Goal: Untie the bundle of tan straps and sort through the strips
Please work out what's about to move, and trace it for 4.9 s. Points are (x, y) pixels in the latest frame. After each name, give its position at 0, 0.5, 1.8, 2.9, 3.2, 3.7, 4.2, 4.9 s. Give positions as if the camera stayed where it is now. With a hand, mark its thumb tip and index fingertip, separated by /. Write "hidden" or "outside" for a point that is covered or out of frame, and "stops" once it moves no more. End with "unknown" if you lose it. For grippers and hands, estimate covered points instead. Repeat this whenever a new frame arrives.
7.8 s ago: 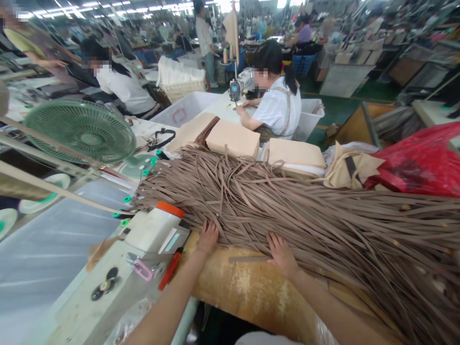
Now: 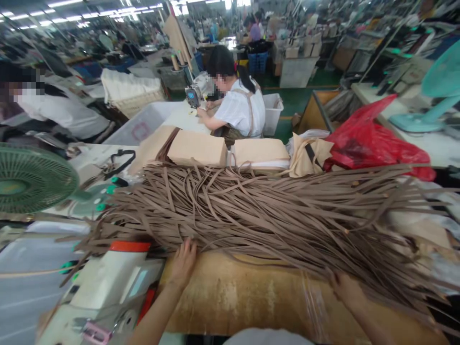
left hand: (189, 255)/(197, 243) (177, 227)/(189, 215) (147, 220)/(160, 225) (174, 239)/(171, 237) (237, 293)/(242, 282) (241, 289)/(249, 278) (252, 300)/(254, 296) (251, 294)/(256, 290)
right hand: (321, 274)/(328, 282) (231, 230)/(229, 221) (330, 270)/(333, 275) (309, 286)/(303, 280) (277, 284)/(270, 274) (279, 288)/(275, 283) (274, 276)/(271, 275) (273, 276)/(273, 269)

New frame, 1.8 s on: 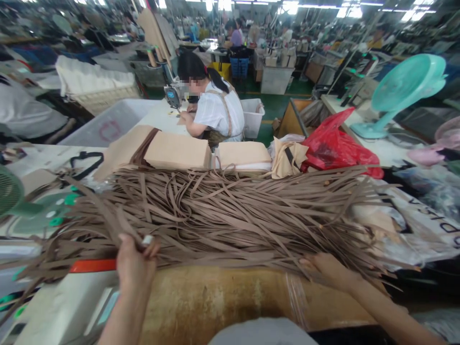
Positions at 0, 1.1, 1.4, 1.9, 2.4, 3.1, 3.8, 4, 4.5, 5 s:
left hand: (119, 233)/(135, 237) (152, 251)/(149, 250) (223, 299)/(228, 287) (227, 294)/(235, 282) (238, 304)/(240, 299) (237, 298)/(242, 294) (242, 306)/(244, 301) (238, 302)/(244, 294) (242, 305)/(243, 298) (240, 307)/(244, 302)
right hand: (308, 263)/(310, 268) (291, 281)/(286, 276) (262, 284)/(255, 275) (264, 287)/(260, 283) (259, 277)/(257, 276) (258, 276)/(258, 270) (255, 275)/(254, 272) (258, 256)/(255, 255) (258, 264)/(255, 263) (256, 269)/(254, 262)

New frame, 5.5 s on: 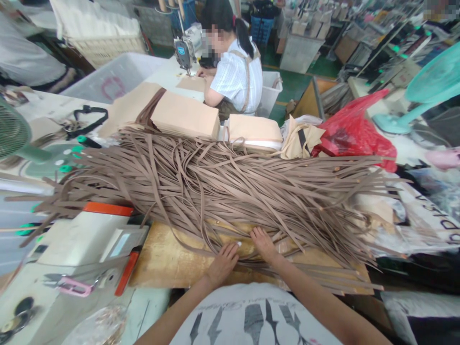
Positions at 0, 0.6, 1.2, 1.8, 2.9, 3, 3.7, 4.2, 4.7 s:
right hand: (257, 239)/(252, 237) (250, 248)/(250, 244) (250, 247)/(249, 245) (254, 231)/(252, 231) (255, 230)/(252, 228) (254, 231)/(251, 230) (247, 251)/(247, 250) (251, 242)/(249, 240) (248, 240)/(247, 239)

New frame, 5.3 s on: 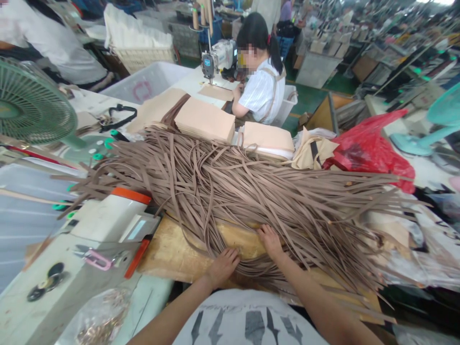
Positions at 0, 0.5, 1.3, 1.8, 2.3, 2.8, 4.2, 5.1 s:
left hand: (236, 263)/(240, 258) (238, 265)/(241, 258) (233, 257)/(243, 247) (237, 263)/(239, 256) (239, 286)/(241, 256) (241, 257)/(239, 258) (234, 250)/(243, 245) (234, 251)/(241, 245)
right hand: (262, 234)/(259, 234) (259, 252)/(252, 248) (255, 252)/(252, 253) (263, 227)/(260, 226) (264, 226)/(262, 223) (262, 227)/(261, 226) (250, 252)/(249, 250) (247, 250)/(247, 251)

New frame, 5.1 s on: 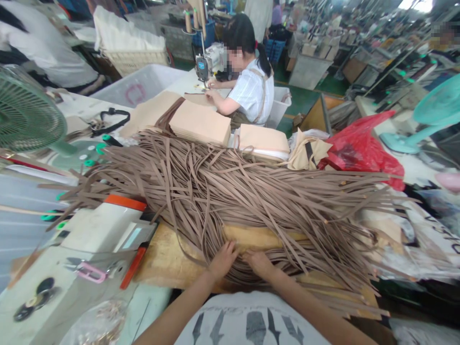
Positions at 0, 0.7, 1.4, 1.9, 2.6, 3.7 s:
left hand: (233, 255)/(240, 249) (234, 252)/(239, 242) (237, 256)/(238, 253) (236, 256)/(236, 254) (240, 252)/(244, 243) (231, 250)/(241, 238)
right hand: (247, 253)/(246, 254) (259, 225)/(255, 225) (258, 230)/(256, 227) (259, 231)/(255, 227) (252, 251)/(251, 251) (253, 246)/(254, 246)

